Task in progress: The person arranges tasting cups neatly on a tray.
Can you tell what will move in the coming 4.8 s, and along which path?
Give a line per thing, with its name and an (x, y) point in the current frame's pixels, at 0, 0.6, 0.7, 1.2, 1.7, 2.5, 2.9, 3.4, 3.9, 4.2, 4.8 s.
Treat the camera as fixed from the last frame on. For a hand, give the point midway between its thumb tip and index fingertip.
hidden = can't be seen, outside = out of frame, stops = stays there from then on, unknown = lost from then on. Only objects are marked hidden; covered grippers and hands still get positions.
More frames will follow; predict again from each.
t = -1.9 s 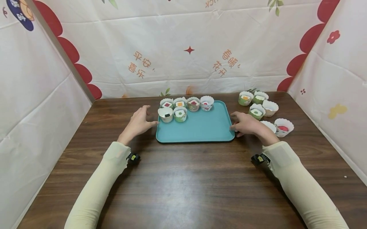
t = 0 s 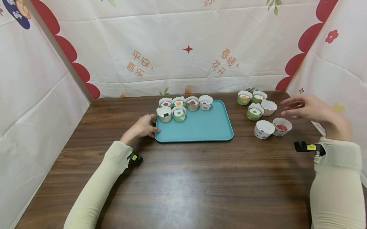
white patterned paper cup with red piece: (282, 127) (282, 127) (282, 127) (281, 127) (281, 127) (283, 122) (280, 117) (273, 114) (266, 111) (262, 111) (251, 111)
right hand: (285, 111) (288, 120) (287, 121) (283, 126) (282, 126) (285, 121) (283, 115) (276, 112) (267, 108) (264, 107) (254, 107)

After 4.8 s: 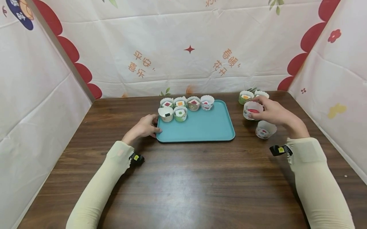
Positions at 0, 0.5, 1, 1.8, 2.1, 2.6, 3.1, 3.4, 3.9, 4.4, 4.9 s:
white patterned paper cup with red piece: (253, 111) (248, 111) (237, 112) (214, 114) (209, 113) (199, 111) (195, 112) stops
right hand: (256, 108) (251, 108) (239, 109) (218, 112) (212, 112) (203, 110) stops

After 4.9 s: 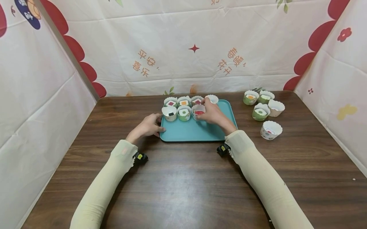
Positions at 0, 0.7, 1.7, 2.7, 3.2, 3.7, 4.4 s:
right hand: (204, 110) (206, 109) (224, 112) (257, 118) (269, 121) (274, 128) (275, 131)

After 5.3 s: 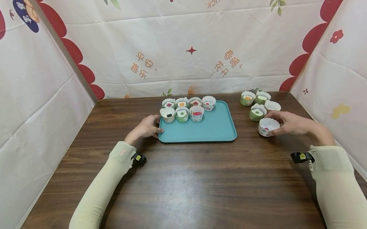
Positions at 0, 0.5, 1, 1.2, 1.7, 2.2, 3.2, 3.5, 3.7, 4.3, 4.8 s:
white patterned paper cup with purple piece: (268, 127) (268, 125) (267, 122) (265, 121) (259, 119) (250, 116) (222, 106) (218, 106) (214, 106) (212, 108) (211, 112)
right hand: (273, 128) (272, 125) (270, 122) (268, 120) (263, 119) (252, 114) (226, 105) (221, 105) (218, 104) stops

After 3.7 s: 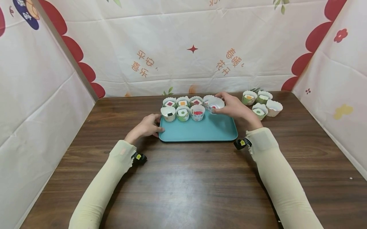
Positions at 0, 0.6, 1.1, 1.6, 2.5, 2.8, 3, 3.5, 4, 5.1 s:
white patterned paper cup with purple piece: (216, 106) (213, 108) (213, 111) stops
right hand: (220, 104) (218, 105) (218, 105) (219, 106) (219, 110) (218, 110) (219, 110) (221, 106) (230, 99) (275, 96)

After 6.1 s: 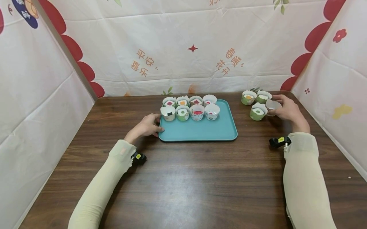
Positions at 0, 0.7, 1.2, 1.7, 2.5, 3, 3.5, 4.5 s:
cream scalloped paper cup: (274, 108) (274, 107) (276, 102) (271, 97) (256, 97) (247, 97) (236, 99) (217, 104)
right hand: (277, 104) (278, 104) (279, 98) (275, 94) (259, 94) (251, 93) (240, 95) (221, 100)

